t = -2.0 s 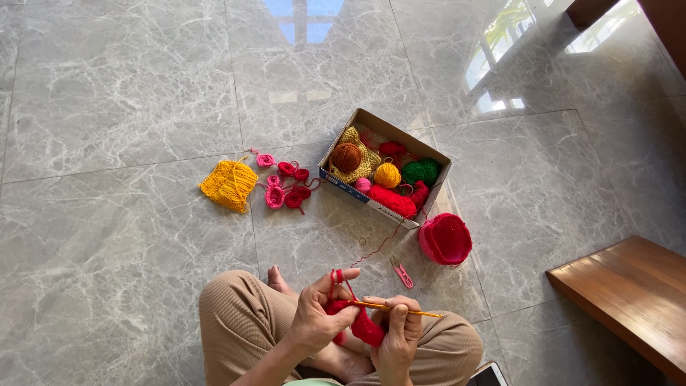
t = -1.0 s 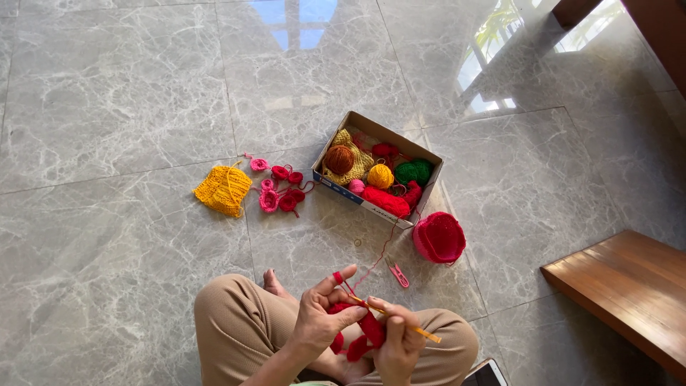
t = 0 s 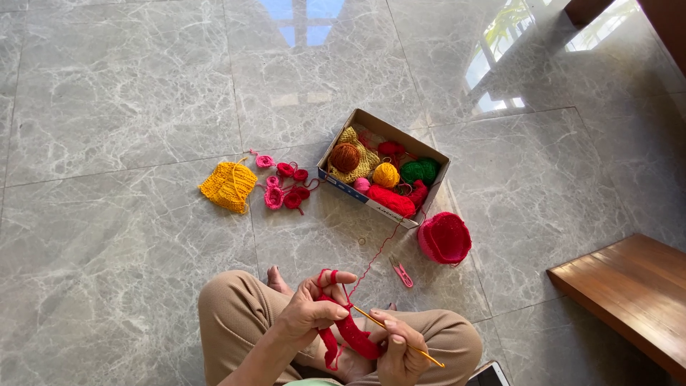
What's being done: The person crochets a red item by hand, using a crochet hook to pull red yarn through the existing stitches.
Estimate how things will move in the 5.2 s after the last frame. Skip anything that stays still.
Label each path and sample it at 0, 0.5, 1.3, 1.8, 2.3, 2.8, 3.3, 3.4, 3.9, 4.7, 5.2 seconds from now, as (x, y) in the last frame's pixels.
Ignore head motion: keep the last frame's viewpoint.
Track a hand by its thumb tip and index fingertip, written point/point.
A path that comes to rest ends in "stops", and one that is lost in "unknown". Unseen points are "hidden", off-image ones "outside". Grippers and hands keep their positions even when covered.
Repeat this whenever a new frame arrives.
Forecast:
gold crochet hook: (398, 336) (395, 337) (399, 313) (395, 322) (395, 320) (394, 314) (388, 323) (390, 327) (391, 322) (400, 320) (403, 327)
red crocheted strip: (349, 330) (350, 332) (369, 329) (364, 326) (364, 323) (368, 329) (374, 342) (375, 344) (371, 341) (365, 330) (360, 333)
red yarn strand: (369, 265) (366, 264) (370, 262) (375, 263) (373, 264) (370, 262) (342, 254) (359, 265) (371, 263) (387, 268) (371, 267)
left hand: (340, 314)/(351, 280) (338, 309)/(346, 282) (357, 319)/(350, 298) (367, 323)/(362, 269) (359, 310)/(328, 253) (362, 314)/(341, 255) (339, 304)/(338, 247) (343, 278)/(343, 257) (369, 336)/(370, 270) (355, 311)/(359, 278) (346, 311)/(353, 284)
right hand: (396, 338)/(391, 328) (393, 338)/(389, 330) (411, 315)/(397, 309) (395, 324)/(388, 312) (397, 324)/(392, 313) (397, 317)/(386, 305) (400, 323)/(385, 314) (404, 327)/(388, 320) (401, 326)/(387, 316) (404, 321)/(396, 311) (403, 329)/(394, 319)

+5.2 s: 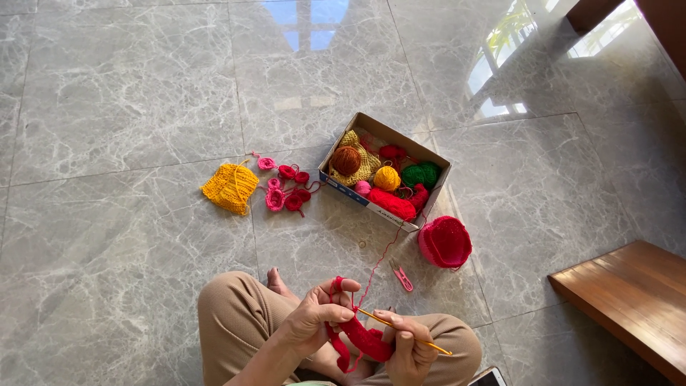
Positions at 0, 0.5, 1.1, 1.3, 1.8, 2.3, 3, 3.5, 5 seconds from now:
gold crochet hook: (404, 331) (401, 326) (389, 318) (385, 307) (360, 293) (356, 290) (373, 313) (340, 293) (352, 242)
red crocheted strip: (361, 337) (364, 337) (364, 339) (364, 335) (370, 330) (362, 329) (374, 332) (354, 322) (342, 266)
red yarn strand: (373, 270) (370, 265) (364, 265) (362, 267) (358, 275) (365, 264) (309, 274) (327, 264) (311, 228)
left hand: (348, 315)/(355, 288) (357, 318)/(355, 294) (366, 324)/(370, 305) (360, 321)/(353, 327) (338, 310)/(334, 320) (337, 312)/(340, 322) (346, 326)/(337, 330) (316, 311)/(315, 317) (315, 253)/(305, 206)
right hand: (405, 334)/(396, 323) (407, 328)/(396, 317) (385, 317)/(374, 308) (368, 331)/(378, 296) (417, 349)/(412, 338) (411, 337)/(412, 317) (421, 338)/(429, 315) (413, 316)/(417, 300) (347, 242)/(343, 244)

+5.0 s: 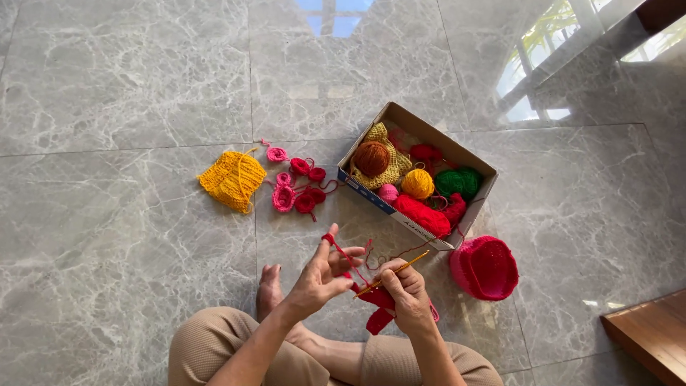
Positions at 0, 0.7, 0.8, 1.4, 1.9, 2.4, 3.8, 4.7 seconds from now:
gold crochet hook: (392, 273) (391, 272) (395, 274) (397, 293) (371, 300) (392, 277) (389, 287) (499, 330)
red crocheted strip: (378, 303) (374, 300) (377, 301) (363, 296) (341, 293) (366, 306) (363, 304) (446, 362)
red yarn strand: (343, 253) (349, 264) (350, 263) (350, 264) (344, 261) (345, 272) (340, 270) (310, 276)
left hand: (346, 286)/(337, 225) (363, 306)/(341, 234) (359, 297)/(346, 238) (351, 295)/(346, 246) (345, 294)/(335, 241) (344, 301)/(348, 258) (345, 299)/(344, 279) (292, 272)/(296, 276)
right hand: (386, 274)/(381, 275) (382, 271)/(374, 276) (388, 272)/(380, 275) (384, 285)/(378, 279) (358, 289)/(354, 276) (397, 273)/(381, 279) (379, 286)/(370, 284) (510, 343)/(502, 347)

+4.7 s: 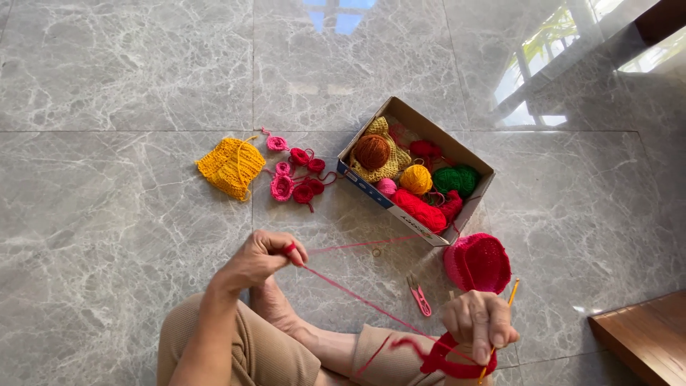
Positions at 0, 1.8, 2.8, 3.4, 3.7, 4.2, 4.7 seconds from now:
gold crochet hook: (499, 327) (397, 309) (405, 284) (394, 290) (397, 302) (400, 288) (403, 285)
red crocheted strip: (445, 356) (386, 343) (389, 316) (380, 317) (381, 330) (385, 314) (382, 308)
red yarn strand: (311, 268) (207, 267) (250, 251) (251, 243) (247, 244) (247, 248) (267, 229)
left hand: (294, 261)/(299, 266) (94, 264)/(80, 227) (339, 297)/(321, 310) (329, 280)/(338, 241) (314, 256)/(327, 243) (322, 277)/(326, 244) (353, 286)/(330, 219)
right hand: (509, 340)/(502, 343) (392, 313)/(387, 319) (403, 283)/(396, 288) (391, 290)/(385, 296) (393, 301)/(389, 307) (405, 283)/(395, 288) (405, 283)/(395, 286)

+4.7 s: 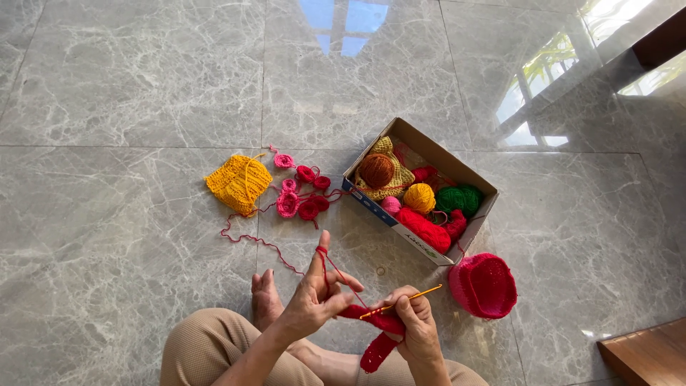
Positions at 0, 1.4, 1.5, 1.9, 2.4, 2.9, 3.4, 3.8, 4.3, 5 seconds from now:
gold crochet hook: (401, 301) (391, 302) (386, 310) (384, 313) (384, 315) (404, 305) (370, 318) (399, 321) (405, 315) (397, 309)
red crocheted strip: (381, 324) (364, 310) (361, 310) (358, 313) (354, 311) (364, 324) (341, 309) (354, 322) (355, 326) (358, 333)
left hand: (351, 301)/(329, 235) (357, 297)/(342, 252) (358, 298)/(337, 253) (355, 308)/(344, 256) (356, 310)/(349, 258) (352, 314)/(357, 274) (358, 309)/(348, 264) (342, 315)/(356, 280) (340, 316)/(351, 298) (348, 321)/(345, 308)
right hand: (403, 299)/(393, 302) (378, 299)/(369, 291) (370, 302)/(364, 293) (370, 311)/(364, 301) (368, 310)/(363, 302) (398, 304)/(387, 306) (358, 307)/(357, 300) (384, 315)/(377, 309) (396, 313)/(387, 314) (395, 311)/(385, 313)

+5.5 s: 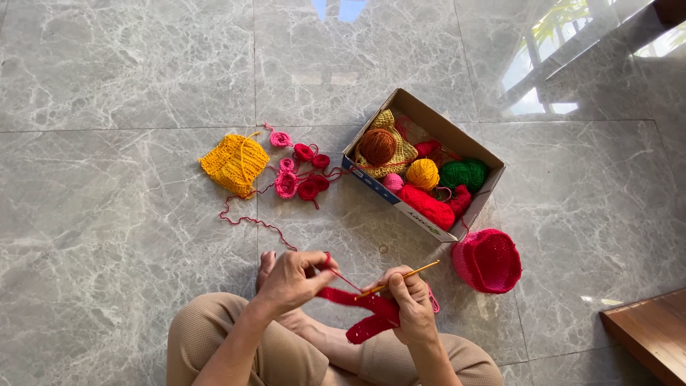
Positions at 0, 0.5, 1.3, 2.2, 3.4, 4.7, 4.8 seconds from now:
gold crochet hook: (400, 278) (392, 283) (403, 278) (377, 303) (370, 299) (414, 286) (411, 288)
red crocheted strip: (372, 308) (374, 313) (376, 306) (346, 287) (335, 284) (365, 291) (364, 291)
left hand: (335, 273)/(331, 266) (336, 298)/(338, 222) (359, 303)/(354, 240) (347, 285)/(343, 236) (351, 284)/(328, 229) (353, 288)/(357, 275) (354, 289)/(356, 277)
right hand: (396, 277)/(384, 282) (393, 280)/(384, 285) (412, 278)/(396, 277) (363, 292)/(362, 286) (359, 287)/(356, 282) (404, 283)/(394, 281) (401, 284)/(392, 281)

